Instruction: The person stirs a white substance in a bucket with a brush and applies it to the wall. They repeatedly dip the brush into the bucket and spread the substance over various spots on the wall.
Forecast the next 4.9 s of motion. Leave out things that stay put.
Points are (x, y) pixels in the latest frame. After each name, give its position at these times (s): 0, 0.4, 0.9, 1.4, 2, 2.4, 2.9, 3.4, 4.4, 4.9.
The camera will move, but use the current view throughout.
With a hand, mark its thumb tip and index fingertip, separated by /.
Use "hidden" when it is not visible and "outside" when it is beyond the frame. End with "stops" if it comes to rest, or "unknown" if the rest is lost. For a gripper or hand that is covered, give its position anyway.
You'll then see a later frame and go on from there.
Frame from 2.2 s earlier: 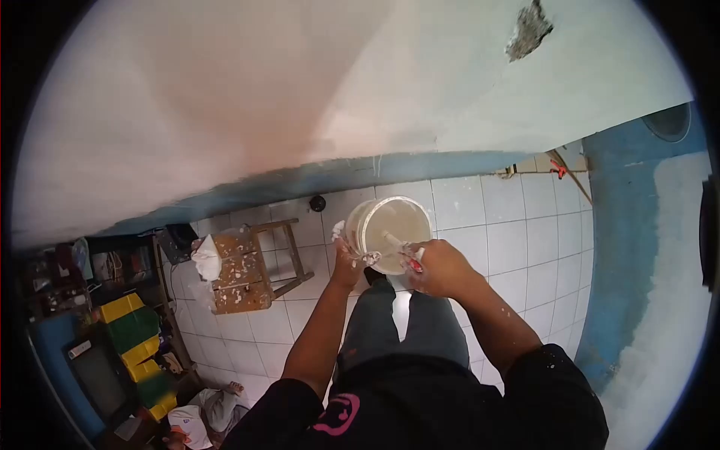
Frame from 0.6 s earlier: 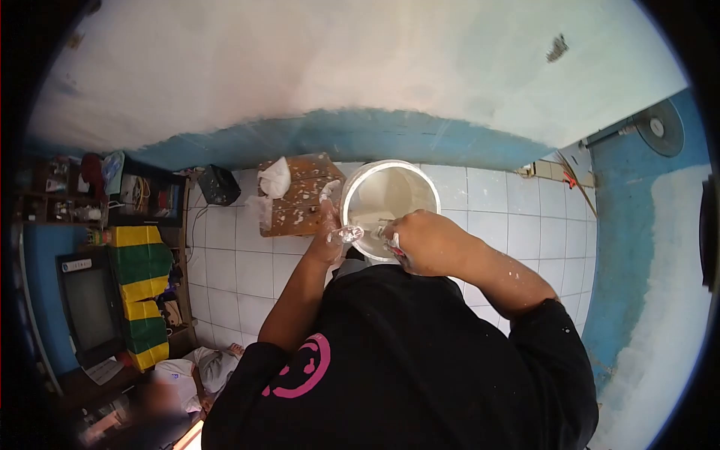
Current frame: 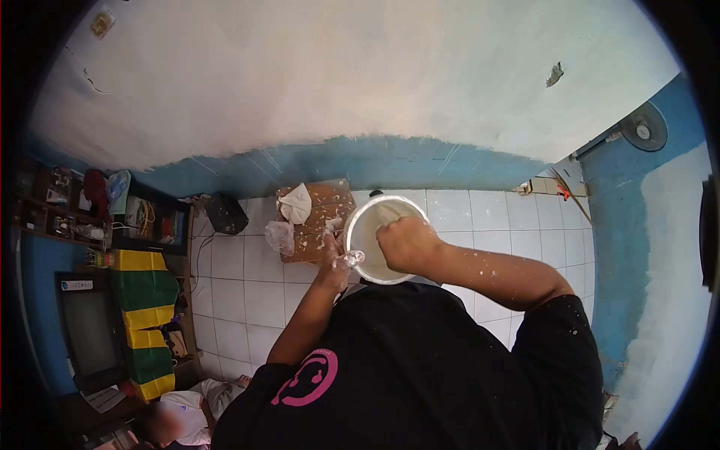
white plastic paint bucket: (386, 238) (398, 242) (400, 236) (381, 213) (419, 187) (382, 178) (317, 171) (258, 194) (259, 159) (264, 161)
wide paintbrush with red-tipped handle: (389, 225) (405, 234) (414, 219) (402, 204) (424, 183) (414, 161) (358, 164) (283, 192) (361, 110) (376, 80)
left hand: (359, 255)/(341, 219) (367, 264)/(362, 213) (372, 250)/(363, 203) (358, 238)/(342, 186) (401, 209)/(374, 162) (367, 198)/(339, 174) (301, 190)/(279, 169) (241, 206)/(231, 189) (239, 170)/(234, 163) (243, 173)/(235, 162)
right hand: (391, 247)/(395, 243) (408, 256)/(410, 250) (408, 243)/(416, 241) (409, 232)/(419, 227) (431, 200)/(434, 199) (428, 169)/(422, 166) (398, 158)/(385, 161) (308, 195)/(307, 193) (360, 129)/(365, 117) (376, 85)/(375, 92)

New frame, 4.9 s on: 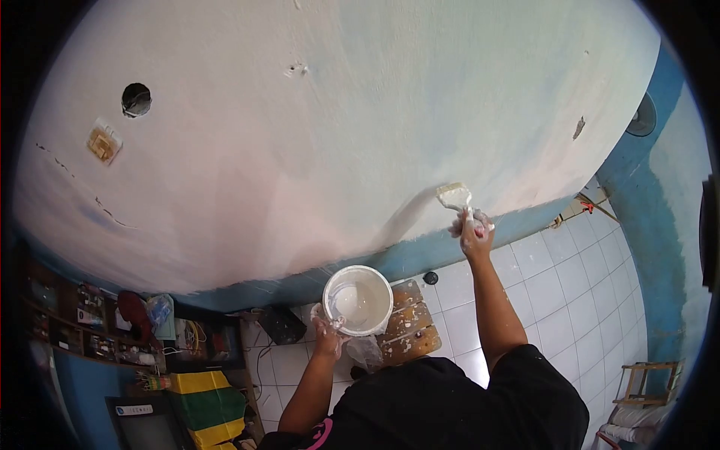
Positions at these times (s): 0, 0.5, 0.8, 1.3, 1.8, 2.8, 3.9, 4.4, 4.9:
white plastic paint bucket: (358, 300) (362, 303) (359, 300) (359, 301) (359, 311) (366, 324) (406, 298) (378, 300) (379, 294)
wide paintbrush with red-tipped handle: (460, 204) (452, 195) (468, 150) (443, 191) (440, 227) (476, 131) (451, 191) (445, 166) (427, 224)
left hand: (342, 318)/(322, 304) (345, 319)/(326, 304) (344, 318)/(325, 303) (340, 317)/(325, 304) (340, 327)/(324, 312) (348, 344)/(337, 325) (388, 318)/(378, 309) (359, 320)/(349, 310) (352, 312)/(351, 300)
right hand: (464, 211)/(460, 216) (459, 211)/(453, 206) (479, 150)/(470, 148) (454, 190)/(446, 189) (448, 222)/(445, 218) (499, 134)/(486, 126) (460, 220)/(455, 214) (472, 165)/(458, 161) (431, 242)/(428, 236)

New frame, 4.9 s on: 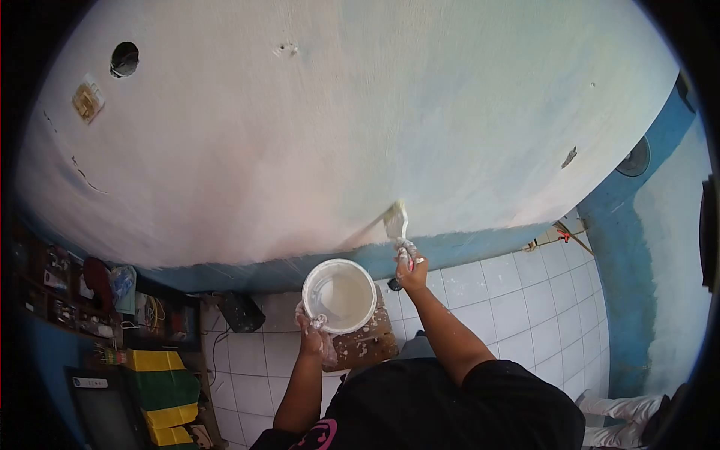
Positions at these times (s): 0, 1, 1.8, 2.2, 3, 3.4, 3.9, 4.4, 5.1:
white plastic paint bucket: (340, 296) (433, 260) (493, 241) (481, 235) (524, 238) (538, 239) (550, 250) (560, 248) (559, 240)
wide paintbrush with red-tipped handle: (399, 231) (576, 120) (621, 82) (595, 156) (526, 233) (543, 235) (558, 249) (565, 248) (569, 238)
left hand: (310, 311)/(311, 298) (415, 277)/(399, 259) (477, 254)/(466, 240) (464, 251)/(440, 231) (515, 249)/(484, 217) (528, 243)/(500, 219) (542, 246)/(524, 232) (557, 243)/(538, 230) (554, 242)/(537, 226)
right hand: (400, 250)/(399, 242) (579, 140)/(583, 130) (621, 98)/(621, 92) (600, 175)/(596, 166) (532, 241)/(529, 232) (549, 244)/(545, 237) (563, 259)/(558, 251) (567, 257)/(563, 248) (572, 246)/(567, 238)

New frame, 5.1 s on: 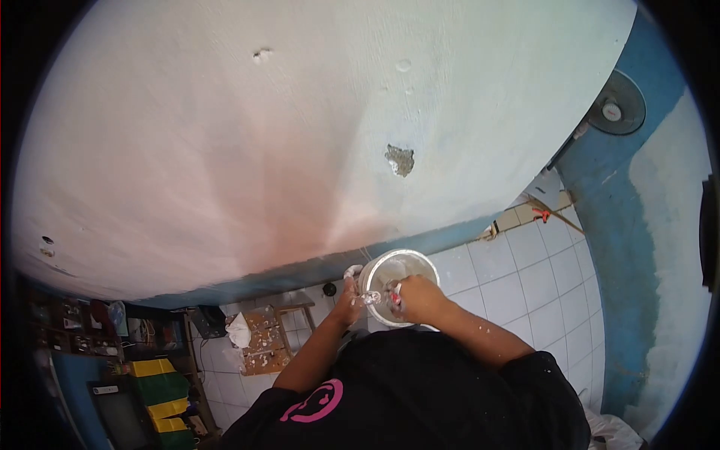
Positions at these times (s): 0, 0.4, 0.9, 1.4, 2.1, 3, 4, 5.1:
white plastic paint bucket: (398, 287) (402, 282) (384, 254) (365, 245) (340, 267) (365, 259) (361, 248) (297, 278)
wide paintbrush with red-tipped handle: (394, 294) (404, 285) (443, 229) (440, 185) outside (348, 144) outside (118, 102)
left hand: (375, 295)/(362, 268) (375, 286)/(363, 262) (347, 260)/(350, 246) (326, 257)/(338, 234) (304, 274)/(310, 257) (328, 270)/(328, 249) (328, 265)/(322, 246) (262, 282)/(275, 267)
right hand: (395, 308)/(395, 293) (405, 299)/(404, 285) (476, 233)/(470, 228) (477, 194)/(463, 185) outside (377, 176)/(362, 165) (322, 8)/outside (137, 113)/(111, 120)

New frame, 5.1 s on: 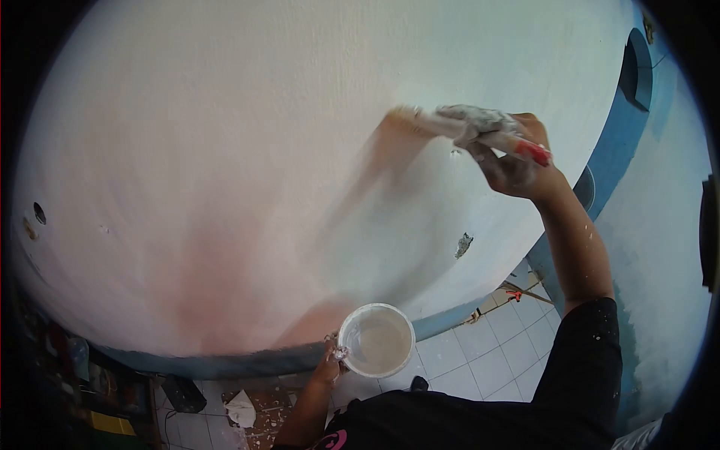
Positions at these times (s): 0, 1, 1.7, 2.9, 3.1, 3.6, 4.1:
white plastic paint bucket: (376, 340) (373, 334) (380, 341) (413, 354) (423, 342) (435, 355) (423, 355)
wide paintbrush with red-tipped handle: (461, 129) (379, 348) (373, 345) (427, 350) (463, 334) (473, 350) (461, 350)
left hand: (343, 344)/(343, 333) (342, 345)/(325, 318) (355, 349)/(331, 325) (399, 362)/(372, 341) (410, 355)/(379, 342) (426, 367)/(391, 359) (416, 363)/(382, 356)
right hand: (468, 150)/(460, 138) (396, 356)/(389, 349) (373, 347)/(371, 339) (416, 356)/(419, 346) (477, 334)/(476, 329) (496, 343)/(484, 343) (476, 358)/(469, 355)

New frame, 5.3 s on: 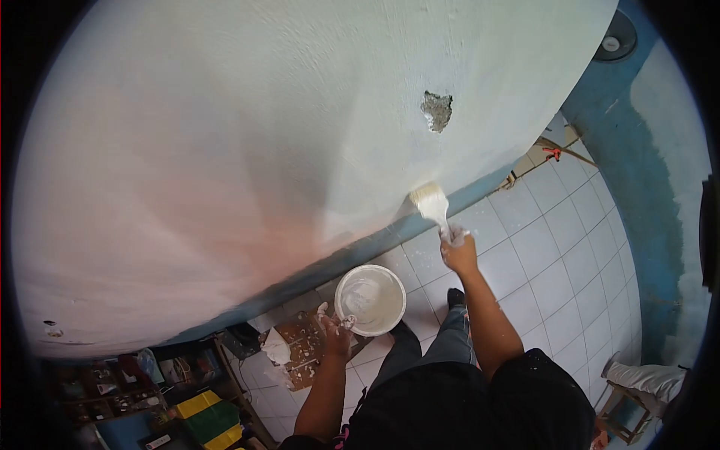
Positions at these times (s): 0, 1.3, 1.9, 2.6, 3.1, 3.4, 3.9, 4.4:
white plastic paint bucket: (370, 300) (373, 305) (397, 287) (422, 267) (425, 267) (418, 276) (407, 276) (396, 277)
wide paintbrush with red-tipped handle: (436, 210) (426, 208) (488, 148) (496, 142) (530, 115) (489, 154) (547, 101) (489, 162)
left hand: (347, 317)/(326, 304) (353, 322)/(328, 305) (374, 306)/(348, 287) (402, 290)/(375, 270) (402, 293)/(380, 270) (398, 303)/(383, 283) (372, 299)/(373, 279) (374, 295)/(362, 270)
right hand: (443, 233)/(445, 228) (434, 233)/(433, 226) (498, 175)/(496, 170) (509, 173)/(504, 164) (552, 145)/(544, 152) (499, 181)/(495, 175) (563, 137)/(554, 148) (497, 178)/(496, 191)

